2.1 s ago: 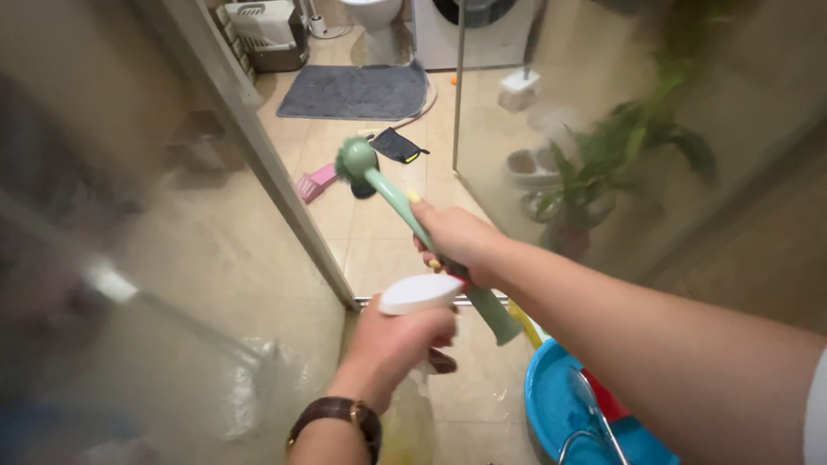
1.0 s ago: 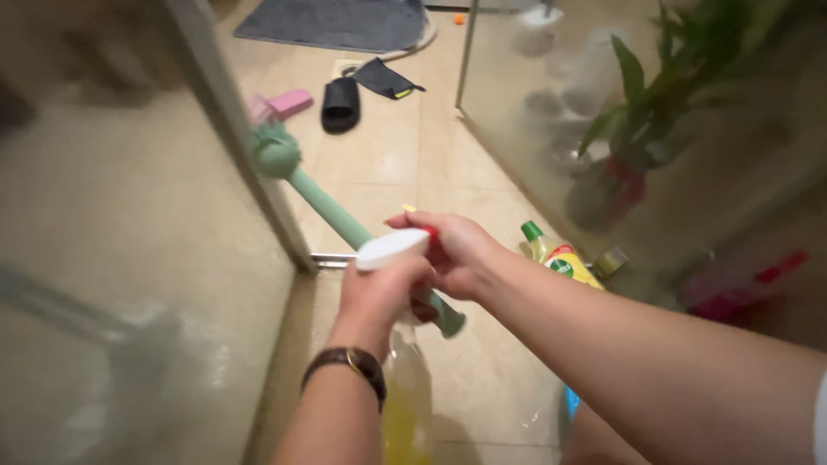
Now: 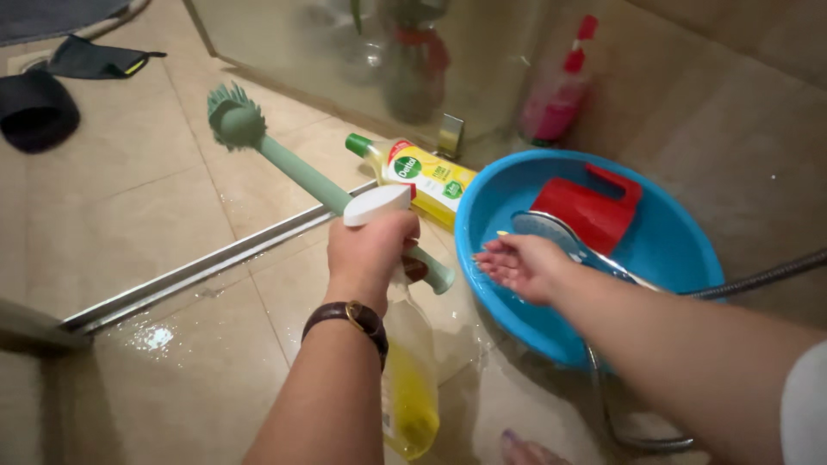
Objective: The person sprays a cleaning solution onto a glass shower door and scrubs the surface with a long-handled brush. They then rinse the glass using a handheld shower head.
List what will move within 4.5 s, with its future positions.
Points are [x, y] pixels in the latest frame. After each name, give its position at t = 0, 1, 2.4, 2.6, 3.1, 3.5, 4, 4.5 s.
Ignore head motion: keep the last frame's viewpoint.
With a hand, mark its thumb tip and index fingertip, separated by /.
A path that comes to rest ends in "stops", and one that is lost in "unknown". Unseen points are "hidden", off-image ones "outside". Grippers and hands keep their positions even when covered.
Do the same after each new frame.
green long-handled scrub brush: [331, 196] [313, 218] outside hidden hidden hidden hidden hidden
left hand: [411, 224]/[406, 214] [398, 237]/[390, 225] unknown
right hand: [504, 237]/[493, 249] [490, 230]/[484, 241] outside unknown

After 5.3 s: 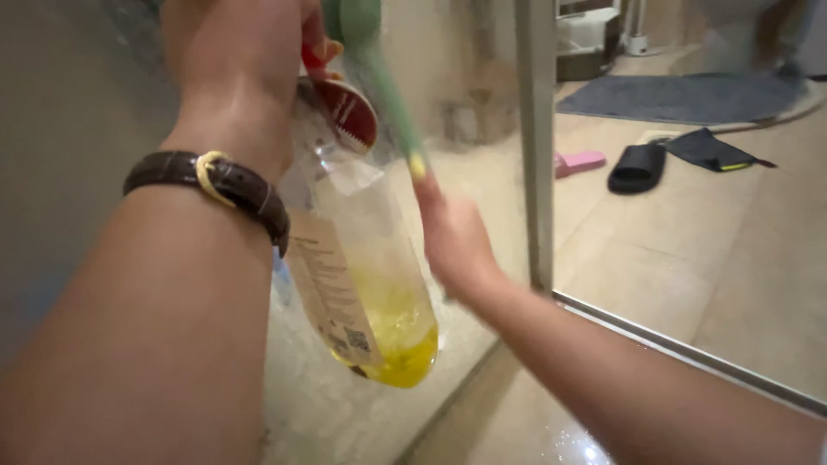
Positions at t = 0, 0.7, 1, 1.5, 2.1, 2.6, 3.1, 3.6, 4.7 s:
green long-handled scrub brush: [407, 139] [486, 36] outside [484, 17] [497, 163] [502, 1] [466, 25] [473, 105] [474, 119]
clear spray bottle of yellow cleaner: [339, 200] [407, 180] [428, 199] [431, 179] [396, 157] [418, 219] [436, 224] [457, 210] [403, 197]
left hand: [310, 15]/[305, 16] [394, 12]/[388, 2] [413, 46]/[418, 43] [421, 24]/[422, 18] [401, 48]/[398, 41] [412, 96]/[408, 89] [430, 97]/[422, 95] [448, 90]/[445, 88] [389, 61]/[384, 52]
right hand: [442, 145]/[434, 192] [496, 71]/[484, 140] outside/[476, 29] [501, 65]/[489, 134] [503, 151]/[495, 208] [509, 38]/[486, 105] [485, 85]/[477, 159] [493, 142]/[489, 200] [483, 138]/[488, 204]

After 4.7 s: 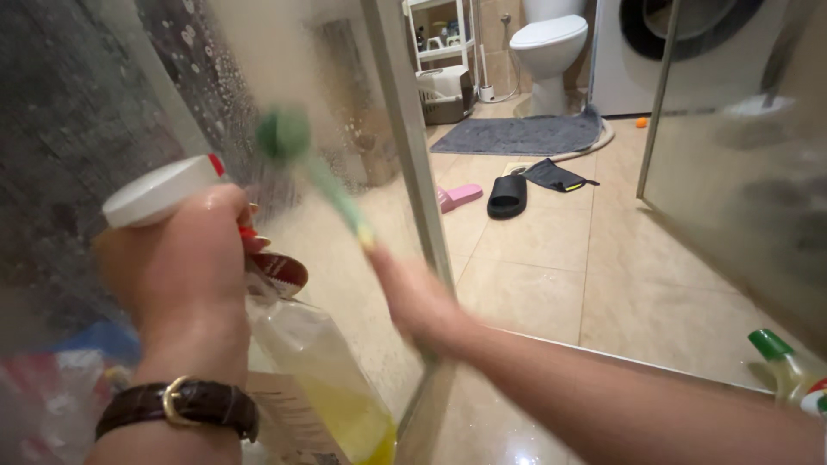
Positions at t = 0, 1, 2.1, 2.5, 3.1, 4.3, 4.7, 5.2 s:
green long-handled scrub brush: [355, 222] [297, 127] [283, 256] [260, 155] [303, 213] [212, 250] [180, 228] [320, 330]
clear spray bottle of yellow cleaner: [284, 342] [235, 363] [175, 391] [180, 396] [187, 371] [149, 379] [141, 445] outside
left hand: [237, 198]/[232, 187] [186, 215]/[198, 216] [86, 245]/[112, 233] [98, 247]/[125, 243] [97, 227]/[122, 219] [15, 232]/[45, 234] [19, 293]/[48, 298] [124, 330]/[141, 330]
right hand: [369, 240]/[391, 304] [318, 154]/[345, 220] [300, 262]/[318, 319] [270, 178]/[291, 221] [297, 204]/[326, 257] [226, 261]/[258, 320] [216, 269]/[257, 318] [324, 326]/[340, 381]

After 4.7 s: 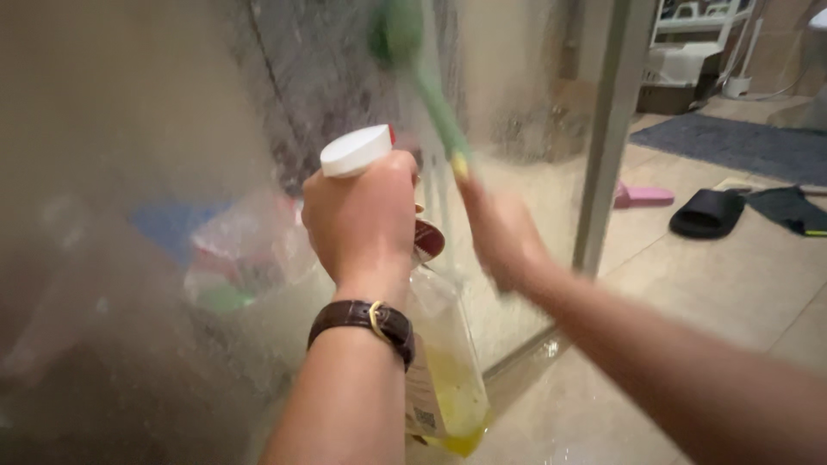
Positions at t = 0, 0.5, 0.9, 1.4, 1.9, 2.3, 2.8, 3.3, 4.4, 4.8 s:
green long-handled scrub brush: [452, 145] [517, 276] [499, 329] [505, 317] [532, 270] [518, 267] [486, 269] [489, 313] [569, 59] [637, 6]
clear spray bottle of yellow cleaner: [429, 310] [448, 347] [470, 358] [477, 363] [481, 357] [475, 353] [473, 348] [455, 331] [571, 21] outside
left hand: [396, 167]/[400, 176] [428, 219]/[430, 222] [442, 236]/[441, 221] [456, 248]/[458, 250] [463, 247]/[461, 236] [461, 250]/[459, 231] [456, 248]/[454, 229] [435, 236]/[435, 225] outside outside
right hand: [469, 190]/[477, 244] [523, 274]/[519, 327] [501, 323]/[505, 341] [519, 323]/[521, 359] [536, 285]/[529, 328] [527, 297]/[524, 345] [500, 304]/[501, 362] [496, 326]/[498, 369] [567, 100]/[560, 122] [683, 34]/[645, 76]

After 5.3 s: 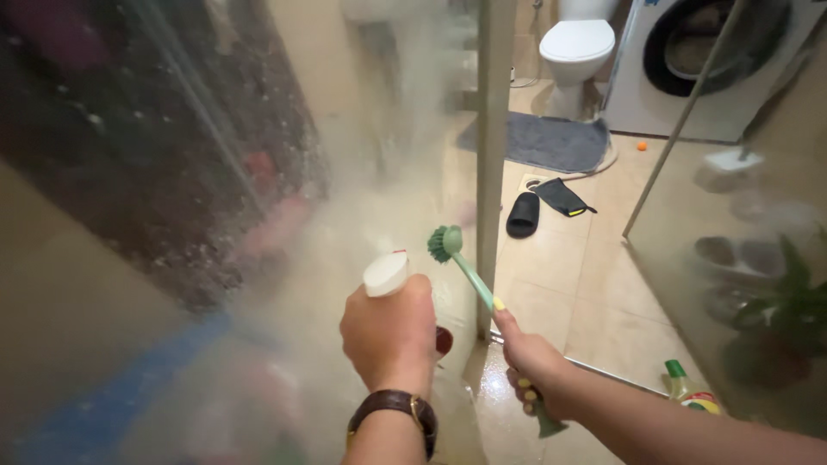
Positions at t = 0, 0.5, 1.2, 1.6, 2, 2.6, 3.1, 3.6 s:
green long-handled scrub brush: [491, 302] [497, 312] [512, 317] [481, 257] [480, 190] [457, 102] [482, 120] [452, 151]
clear spray bottle of yellow cleaner: [442, 387] [447, 364] [475, 359] [463, 325] [462, 235] [481, 217] [513, 214] [468, 213]
left hand: [413, 275]/[403, 261] [425, 230]/[435, 248] [440, 222]/[439, 199] [429, 174]/[429, 166] [422, 92]/[426, 99] [434, 89]/[425, 96] [470, 81]/[450, 84] [412, 76]/[396, 81]
right hand: [502, 309]/[519, 363] [504, 305]/[508, 366] [520, 312]/[522, 377] [502, 257]/[492, 312] [500, 199]/[495, 248] [477, 145]/[478, 193] [503, 152]/[506, 198] [460, 154]/[472, 208]

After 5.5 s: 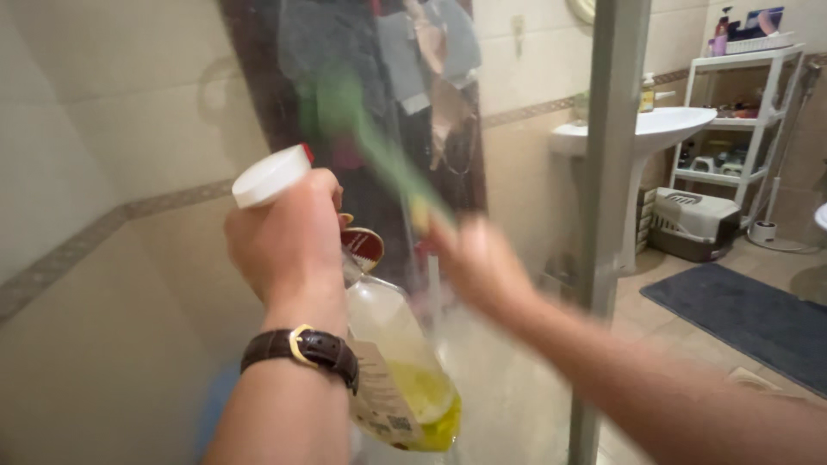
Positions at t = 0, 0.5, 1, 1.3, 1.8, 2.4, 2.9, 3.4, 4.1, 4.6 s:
green long-handled scrub brush: [407, 191] [397, 186] [392, 185] [425, 321] [422, 320] [379, 286] [368, 202] [335, 180] [420, 251] [430, 231]
clear spray bottle of yellow cleaner: [372, 316] [320, 327] [325, 339] [331, 338] [336, 347] [330, 352] [309, 361] [295, 357] [257, 383] [296, 399]
left hand: [324, 190]/[324, 193] [272, 199]/[272, 203] [280, 207]/[281, 209] [281, 202]/[286, 209] [290, 217]/[296, 224] [282, 217]/[284, 222] [257, 226]/[260, 228] [239, 224]/[242, 225] [201, 256]/[208, 259] [245, 262]/[252, 266]
right hand: [438, 242]/[417, 221] [418, 222]/[416, 249] [406, 220]/[413, 268] [438, 353]/[458, 383] [430, 349]/[453, 366] [378, 305]/[411, 333] [375, 232]/[401, 289] [343, 195]/[343, 228] [413, 298]/[416, 299] [417, 268]/[432, 283]

